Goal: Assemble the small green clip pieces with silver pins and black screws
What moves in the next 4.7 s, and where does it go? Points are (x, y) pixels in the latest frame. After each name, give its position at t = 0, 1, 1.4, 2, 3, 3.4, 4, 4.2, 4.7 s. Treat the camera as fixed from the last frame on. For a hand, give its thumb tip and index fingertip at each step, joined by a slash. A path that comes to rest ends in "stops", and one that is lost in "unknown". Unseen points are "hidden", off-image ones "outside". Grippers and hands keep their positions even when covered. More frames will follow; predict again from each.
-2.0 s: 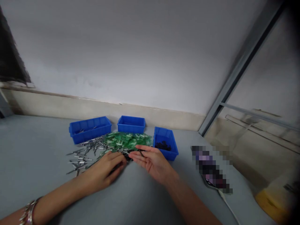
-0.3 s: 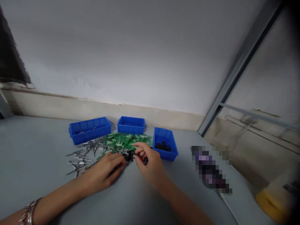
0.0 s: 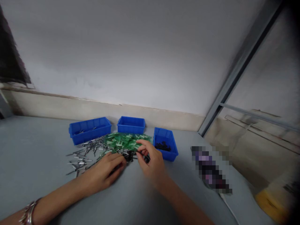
bunch of black screws: (147, 159) (161, 143) (161, 143) (164, 147) hidden hidden hidden hidden hidden
left hand: (123, 166)/(125, 171) (123, 167)/(125, 171) (123, 167)/(125, 171) (123, 167)/(125, 171) (124, 167)/(125, 171) (126, 164)/(125, 166) (126, 166)/(129, 165) (125, 162)/(126, 164) (125, 162)/(127, 162)
right hand: (141, 153)/(135, 142) (160, 140)/(156, 133) (160, 139)/(156, 133) (148, 151)/(141, 147) (146, 158)/(140, 158) (131, 165)/(126, 163) (131, 166)/(124, 159) (129, 163)/(126, 159) (130, 161)/(128, 165)

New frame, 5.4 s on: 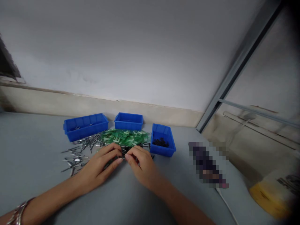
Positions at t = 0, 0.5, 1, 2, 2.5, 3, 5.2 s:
bunch of black screws: (135, 159) (135, 159) (136, 159) (137, 159) (137, 158) (160, 136) hidden
right hand: (127, 155)/(127, 163) (126, 155)/(127, 161) (128, 156)/(125, 159) (128, 156)/(125, 158) (129, 153)/(129, 160) (158, 132)/(154, 134) unknown

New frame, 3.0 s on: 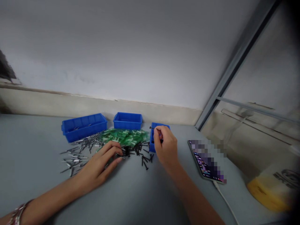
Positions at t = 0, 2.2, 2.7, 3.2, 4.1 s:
smartphone: (206, 161) hidden hidden hidden (229, 194)
white charging cable: (226, 202) hidden hidden hidden outside
left hand: (119, 158)/(123, 158) (120, 163)/(125, 161) (120, 162)/(124, 161) (120, 163)/(124, 161) (121, 165)/(126, 161)

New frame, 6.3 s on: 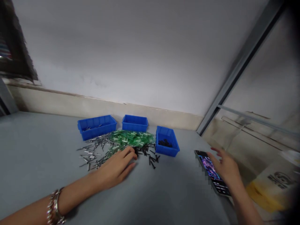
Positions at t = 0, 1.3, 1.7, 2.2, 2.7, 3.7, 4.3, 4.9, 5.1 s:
left hand: (134, 163)/(138, 161) (133, 158)/(135, 160) (134, 154)/(137, 153) stops

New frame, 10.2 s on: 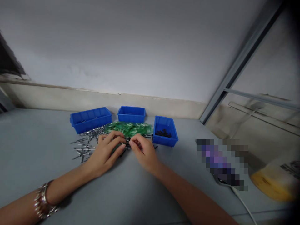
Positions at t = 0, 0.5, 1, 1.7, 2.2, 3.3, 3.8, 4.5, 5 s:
right hand: (132, 142)/(130, 146) (132, 143)/(129, 145) (131, 141)/(131, 148) (131, 143)/(129, 146) (131, 140)/(131, 147) (132, 143)/(129, 144) (132, 139)/(133, 149) (131, 141)/(134, 152) (131, 143)/(132, 150)

